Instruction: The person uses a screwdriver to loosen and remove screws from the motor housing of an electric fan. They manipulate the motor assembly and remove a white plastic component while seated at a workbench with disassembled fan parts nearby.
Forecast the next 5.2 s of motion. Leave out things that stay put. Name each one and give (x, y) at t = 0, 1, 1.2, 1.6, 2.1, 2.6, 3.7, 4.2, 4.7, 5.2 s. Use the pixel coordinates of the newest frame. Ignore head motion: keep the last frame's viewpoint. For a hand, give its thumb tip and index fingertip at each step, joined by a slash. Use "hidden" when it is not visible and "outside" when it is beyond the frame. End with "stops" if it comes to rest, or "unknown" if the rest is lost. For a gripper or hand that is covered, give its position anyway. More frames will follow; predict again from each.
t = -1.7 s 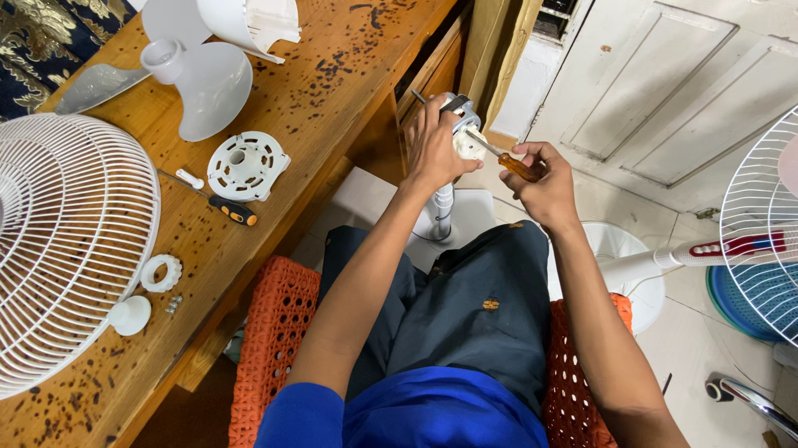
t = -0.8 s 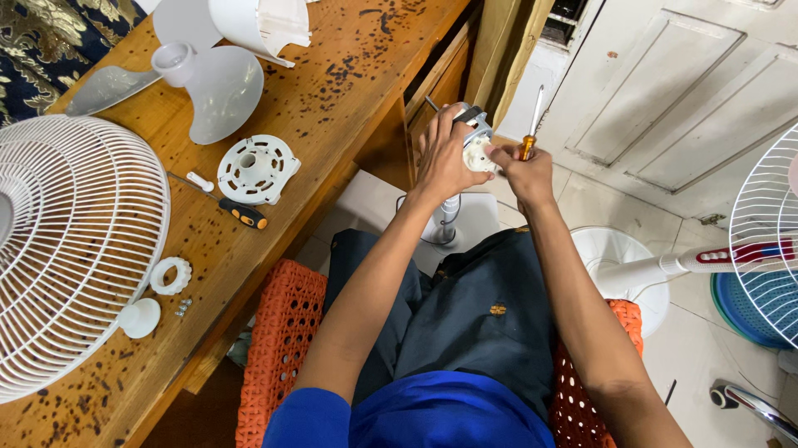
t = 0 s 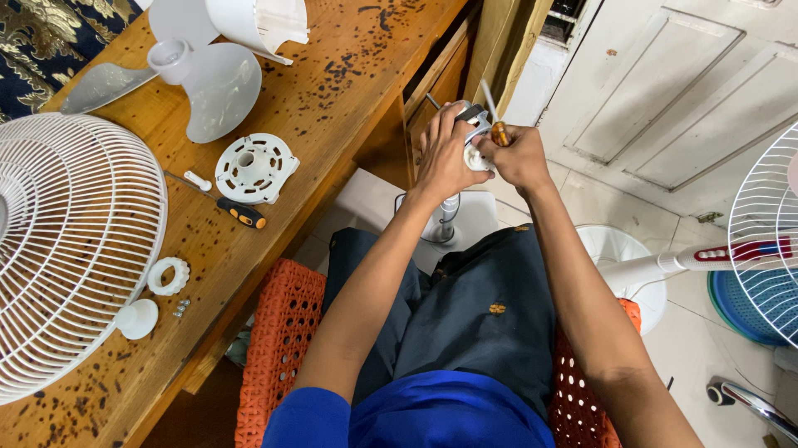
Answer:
amber-handled screwdriver: (497, 126) (497, 131) (495, 132) (499, 134) (517, 138) (532, 153) (509, 164) hidden hidden hidden
left hand: (489, 178)/(471, 123) (490, 178)/(472, 126) (491, 175)/(474, 119) (488, 176)/(454, 125) (488, 177)/(458, 125) (488, 172)/(460, 122) (500, 156)/(455, 102) (489, 159)/(442, 108) (488, 162)/(440, 111) (489, 166)/(439, 113)
right hand: (477, 142)/(485, 151) (483, 144)/(492, 149) (485, 143)/(493, 147) (488, 144)/(493, 150) (503, 149)/(499, 151) (511, 160)/(512, 159) (493, 168)/(492, 168) (473, 169)/(476, 170) (477, 168)/(473, 165) (477, 161)/(467, 164)

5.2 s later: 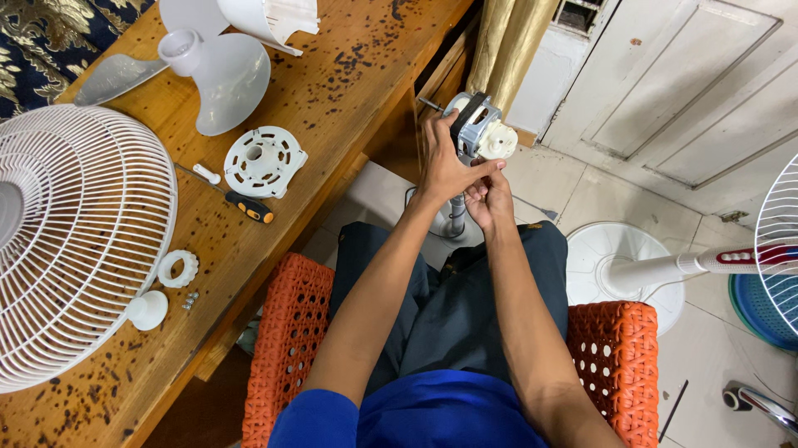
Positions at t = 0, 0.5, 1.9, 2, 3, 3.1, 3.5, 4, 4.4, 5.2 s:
amber-handled screwdriver: hidden (508, 163) (503, 160) (503, 160) (513, 183) (513, 182) (515, 182) (516, 181) (515, 178) (516, 168)
left hand: (501, 166)/(452, 111) (464, 161)/(457, 107) (494, 150)/(486, 108) (495, 149)/(487, 108) (494, 149)/(484, 111) (494, 149)/(483, 111) (494, 149)/(484, 110) (494, 147)/(483, 110) (495, 146)/(484, 109) (491, 139)/(476, 103)
right hand: (489, 160)/(479, 163) (488, 158)/(481, 162) (478, 162)/(485, 164) (482, 163)/(486, 167) (518, 191)/(516, 180) (518, 191)/(515, 180) (516, 192)/(518, 176) (518, 192)/(523, 174) (529, 190)/(534, 169) (533, 172)/(528, 173)

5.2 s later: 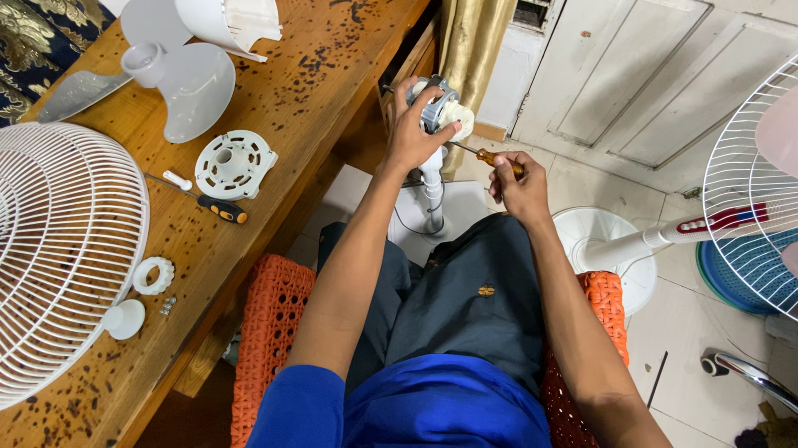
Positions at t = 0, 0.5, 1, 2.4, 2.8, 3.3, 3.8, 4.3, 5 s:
left hand: (456, 129)/(439, 96) (455, 131)/(439, 98) (455, 132)/(438, 99) (426, 142)/(429, 92) (440, 122)/(420, 79) (447, 126)/(429, 86) (447, 121)/(428, 83) (448, 126)/(430, 87) (434, 116)/(428, 88)
right hand: (498, 158)/(495, 160) (504, 151)/(497, 165) (501, 150)/(493, 171) (491, 164)/(487, 168) (474, 173)/(477, 166) (471, 167)/(477, 172) (473, 164)/(481, 159) (470, 160)/(474, 176) (468, 169)/(475, 171)

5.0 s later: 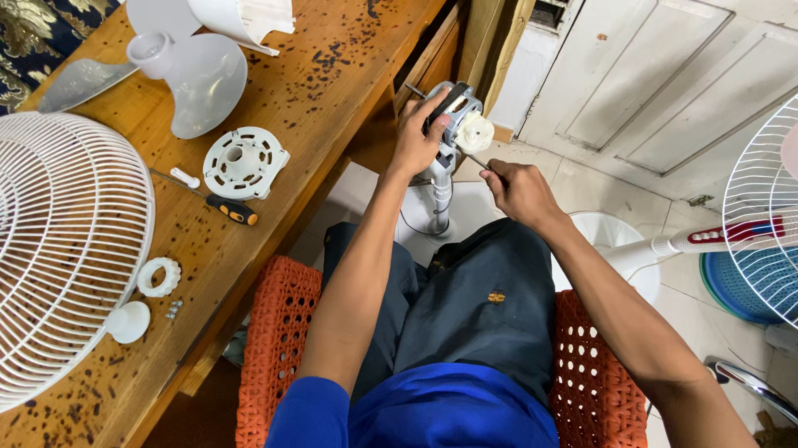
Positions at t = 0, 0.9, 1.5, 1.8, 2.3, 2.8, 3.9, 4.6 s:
amber-handled screwdriver: (490, 171) (489, 179) (466, 205) (462, 209) (538, 170) (523, 171) (519, 146) (496, 155)
fan motor with white gearbox: (459, 117) (459, 118) (460, 141) (469, 132) (469, 132) (469, 132) (463, 135) (445, 136)
black wired capacitor: hidden hidden hidden (430, 194) (449, 162) (478, 169) (442, 135) (434, 154)
left hand: (449, 117)/(445, 88) (449, 121)/(440, 90) (426, 160)/(421, 159) (418, 175)/(426, 165) (437, 165)/(429, 145) (464, 173)/(467, 161) (433, 132)/(439, 126) (440, 150)/(445, 133)
right hand: (483, 173)/(490, 176) (488, 182)/(492, 182) (465, 207)/(468, 214) (461, 213)/(462, 219) (506, 175)/(526, 194) (493, 183)/(506, 187) (478, 164)/(495, 153) (463, 170)/(484, 178)

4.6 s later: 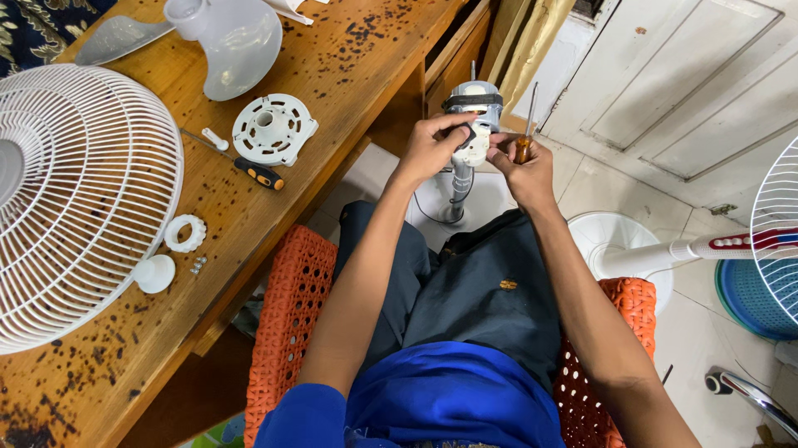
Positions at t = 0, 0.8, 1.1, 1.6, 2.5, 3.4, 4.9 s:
amber-handled screwdriver: (525, 139) (524, 140) (536, 138) (512, 165) (465, 178) (527, 164) (529, 156)
fan motor with white gearbox: (474, 117) (483, 111) (493, 105) (492, 120) (495, 121) (498, 116) (489, 115)
black wired capacitor: (461, 134) (442, 152) (445, 153) (445, 161) (450, 167) (467, 161) (469, 152)
left hand: (468, 131)/(474, 114) (444, 150)/(441, 137) (453, 157)/(447, 140) (453, 156)/(450, 146) (442, 164)/(443, 153) (463, 163)/(462, 154) (465, 152)/(471, 152)
right hand: (490, 153)/(511, 162) (493, 143)/(504, 156) (514, 135)/(509, 143) (496, 154)/(497, 172) (447, 182)/(450, 184) (508, 162)/(529, 140) (502, 154)/(518, 139)

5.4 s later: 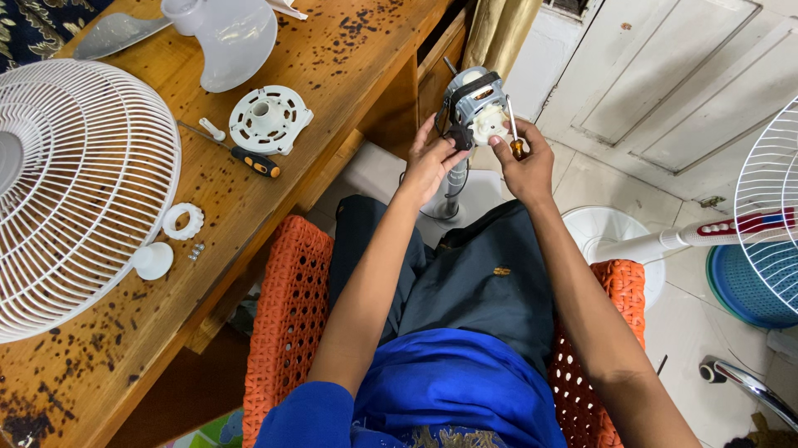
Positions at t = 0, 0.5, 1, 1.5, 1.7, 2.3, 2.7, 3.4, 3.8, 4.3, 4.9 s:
amber-handled screwdriver: (516, 142) (515, 142) (513, 144) (513, 140) (512, 140) (513, 139) (521, 135) (527, 119) (540, 114) (531, 128) (512, 127)
fan motor with white gearbox: (478, 103) (477, 102) (477, 105) (477, 102) (476, 102) (477, 100) (484, 99) (485, 97) (493, 93) (490, 98) (491, 85)
black wired capacitor: (460, 137) (458, 156) (450, 130) (453, 125) (452, 122) (459, 123) (463, 131) (468, 143) (473, 152) (474, 151) hidden
left hand: (450, 140)/(438, 114) (455, 144)/(453, 130) (453, 136)/(444, 111) (459, 136)/(449, 108) (461, 134)/(448, 105) (475, 133)/(450, 100) (473, 143)/(458, 109) (470, 146)/(464, 131) (465, 145)/(464, 139) (437, 108)/(446, 69) (451, 114)/(455, 103)
right hand: (493, 141)/(505, 129) (492, 139)/(505, 126) (492, 140)/(504, 125) (492, 137)/(505, 123) (490, 137)/(503, 123) (489, 137)/(503, 124) (505, 131)/(514, 115) (521, 118)/(524, 103) (534, 109)/(538, 111) (516, 114)/(531, 115) (493, 122)/(502, 113)

